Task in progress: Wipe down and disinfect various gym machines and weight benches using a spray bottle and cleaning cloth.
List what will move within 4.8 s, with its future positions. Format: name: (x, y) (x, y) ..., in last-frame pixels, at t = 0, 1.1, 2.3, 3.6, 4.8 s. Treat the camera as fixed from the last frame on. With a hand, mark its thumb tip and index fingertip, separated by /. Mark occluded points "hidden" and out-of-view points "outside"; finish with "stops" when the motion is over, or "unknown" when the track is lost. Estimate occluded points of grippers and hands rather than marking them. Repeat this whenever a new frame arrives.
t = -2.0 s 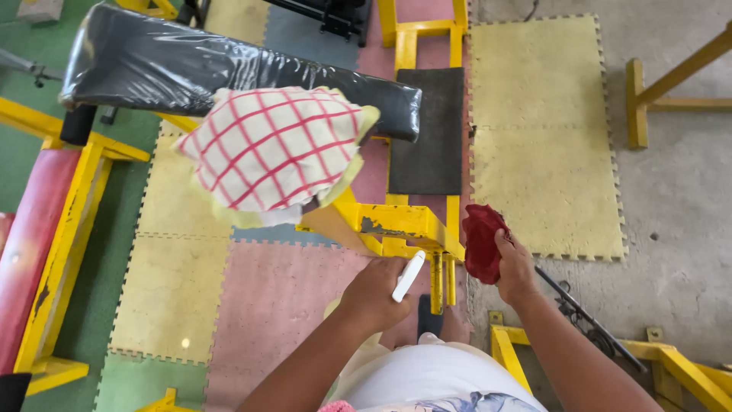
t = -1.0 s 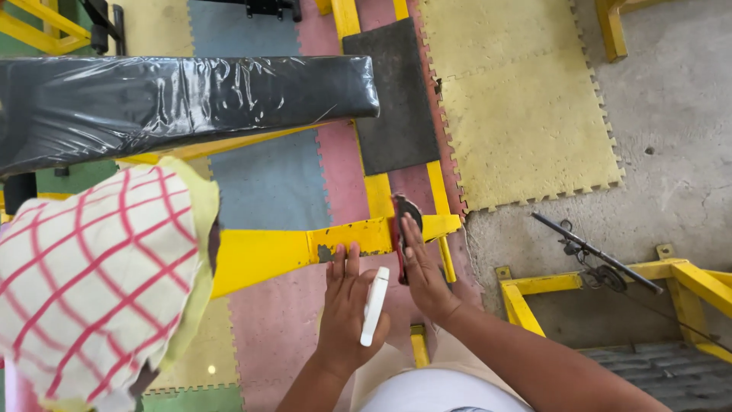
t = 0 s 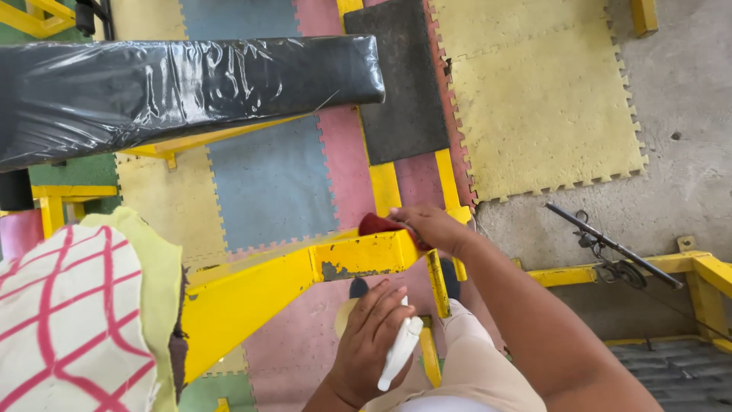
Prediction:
white spray bottle: (398, 350) (387, 337) (389, 335) (412, 332) (412, 329)
red and black cleaning cloth: (383, 227) (444, 211) (428, 280) (446, 302) (434, 263)
left hand: (408, 340)/(408, 309) (395, 336)/(394, 298) (397, 336)/(396, 297) (417, 343)/(419, 308) (418, 340)/(413, 307)
right hand: (395, 211)/(387, 228) (443, 217)/(445, 210) (422, 260)/(423, 249) (457, 328)/(444, 327) (425, 257)/(449, 251)

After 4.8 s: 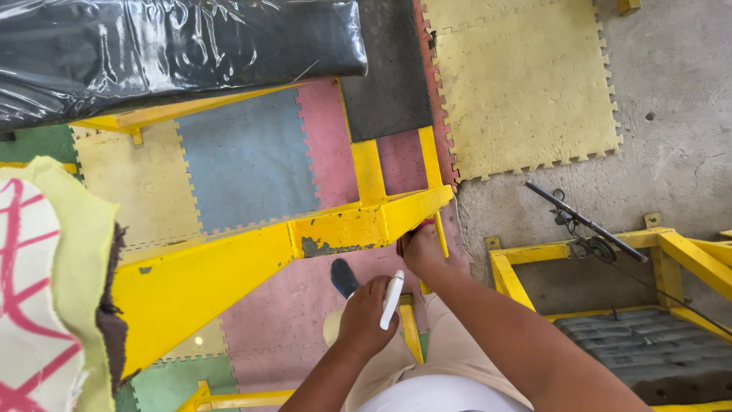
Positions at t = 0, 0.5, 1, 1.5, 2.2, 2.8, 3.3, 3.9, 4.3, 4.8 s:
white spray bottle: (388, 302) (385, 301) (357, 293) (347, 302) (333, 322) (327, 334) (309, 342) (240, 363) (225, 362) (193, 359)
red and black cleaning cloth: (412, 237) (417, 262) (409, 249) (413, 211) (350, 234) (337, 213) (357, 232) (319, 276) (313, 282) (234, 305)
left hand: (393, 313)/(389, 281) (392, 313)/(385, 279) (364, 304)/(355, 269) (354, 314)/(345, 280) (346, 333)/(323, 291) (342, 343)/(315, 302) (326, 349)/(292, 312) (259, 372)/(229, 332) (241, 374)/(223, 335) (208, 368)/(191, 335)
right hand: (403, 231)/(428, 225) (407, 250)/(422, 243) (420, 280)/(403, 256) (421, 240)/(386, 229) (372, 289)/(352, 238) (326, 214)/(329, 197) (363, 228)/(351, 229) (322, 267)/(319, 234) (312, 287)/(312, 261) (238, 317)/(226, 320)

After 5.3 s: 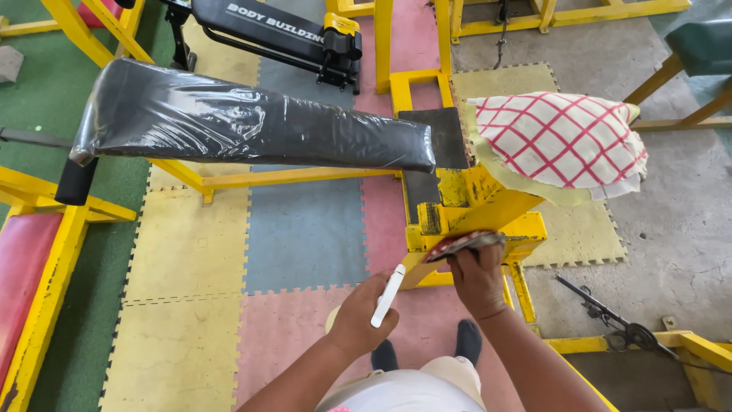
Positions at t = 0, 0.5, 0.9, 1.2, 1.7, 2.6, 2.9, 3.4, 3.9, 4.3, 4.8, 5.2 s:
white spray bottle: (385, 298) (394, 297) (395, 304) (391, 303) (371, 304) (348, 295) (332, 292) (282, 310) (156, 341) (72, 358) outside outside
red and black cleaning cloth: (463, 245) (452, 247) (417, 249) (407, 248) (391, 277) (364, 264) (344, 254) (288, 275) (168, 303) (83, 321) (6, 274) outside
left hand: (390, 311)/(390, 274) (398, 309)/(399, 273) (401, 318)/(399, 282) (398, 317)/(397, 280) (379, 315)/(378, 281) (359, 314)/(347, 271) (342, 307)/(327, 271) (296, 324)/(274, 288) (168, 353)/(140, 320) (89, 366)/(56, 338) (13, 305)/outside outside
right hand: (448, 258)/(449, 249) (440, 261)/(442, 249) (422, 265)/(422, 248) (409, 258)/(409, 244) (394, 272)/(388, 266) (368, 258)/(361, 250) (350, 245)/(342, 242) (288, 264)/(282, 261) (165, 296)/(162, 291) (77, 313)/(79, 311) (1, 268)/(4, 270) outside

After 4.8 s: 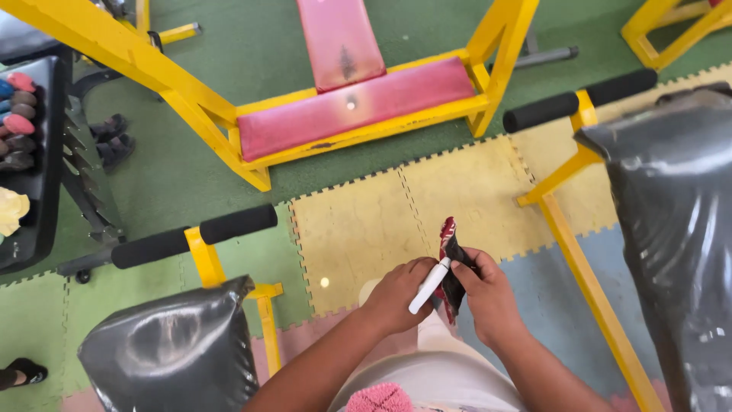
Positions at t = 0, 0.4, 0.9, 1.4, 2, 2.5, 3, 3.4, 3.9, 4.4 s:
white spray bottle: (427, 288) (475, 202) (455, 157) (365, 107) (354, 68) (373, 60) (365, 75) (392, 72) (360, 34) (361, 51)
red and black cleaning cloth: (451, 268) (492, 183) (472, 142) (410, 95) (404, 70) (414, 74) (418, 85) (415, 95) (427, 61) (410, 47)
left hand: (428, 302)/(436, 263) (476, 218)/(481, 179) (455, 173)/(460, 136) (368, 116)/(366, 95) (357, 74)/(353, 66) (378, 65)/(370, 64) (369, 79)/(360, 78) (394, 77)/(387, 66) (371, 29)/(351, 23) (369, 53)/(359, 37)
right hand: (457, 265)/(453, 258) (498, 178)/(491, 174) (478, 137)/(472, 133) (416, 88)/(415, 87) (409, 62)/(407, 64) (418, 65)/(416, 69) (420, 78)/(419, 82) (416, 88)/(415, 91) (428, 63)/(430, 58) (403, 57)/(404, 47)

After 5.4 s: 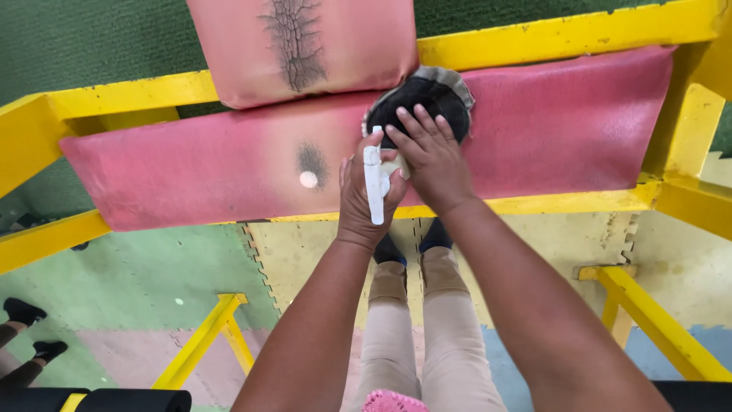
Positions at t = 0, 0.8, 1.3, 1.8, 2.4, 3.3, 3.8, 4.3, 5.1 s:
white spray bottle: (376, 176) (385, 175) (361, 180) (385, 165) (402, 163) (397, 157) (399, 153) (404, 158) (435, 124)
red and black cleaning cloth: (421, 108) (451, 184) (605, 160) (614, 56) (445, 69) (443, 76) (690, 38) (464, 198) (639, 202)
left hand: (399, 177)/(379, 134) (406, 175)/(386, 132) (385, 176)/(357, 134) (406, 166)/(374, 118) (420, 166)/(399, 114) (418, 160)/(393, 110) (419, 154)/(395, 104) (426, 158)/(402, 108) (463, 128)/(436, 61)
right hand: (408, 157)/(394, 127) (431, 212)/(427, 198) (591, 179)/(593, 163) (631, 62)/(636, 48) (435, 103)/(423, 98) (425, 109)/(419, 96) (634, 78)/(652, 63) (461, 226)/(450, 210) (614, 200)/(659, 205)

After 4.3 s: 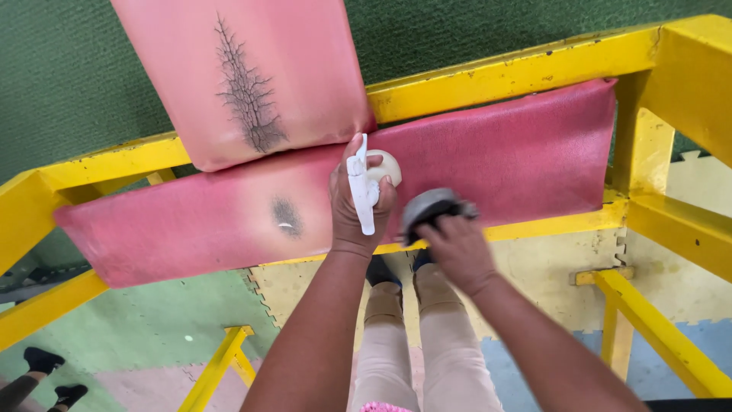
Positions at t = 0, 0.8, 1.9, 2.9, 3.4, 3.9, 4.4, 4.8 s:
white spray bottle: (366, 183) (389, 150) (299, 192) (206, 314) (180, 307) (143, 292) (154, 286) (127, 290)
red and black cleaning cloth: (435, 214) (605, 206) (563, 177) (393, 214) (215, 220) (308, 220) (338, 259) (305, 219)
left hand: (387, 181)/(359, 136) (417, 152)/(382, 93) (325, 197)/(289, 148) (218, 315)/(190, 290) (190, 314)/(168, 279) (150, 303)/(141, 277) (160, 297)/(160, 280) (139, 281)/(107, 262)
right hand: (435, 242)/(423, 227) (581, 205)/(624, 207) (532, 211)/(538, 193) (385, 233)/(382, 224) (222, 245)/(209, 235) (311, 239)/(314, 228) (338, 269)/(346, 257) (300, 233)/(300, 223)

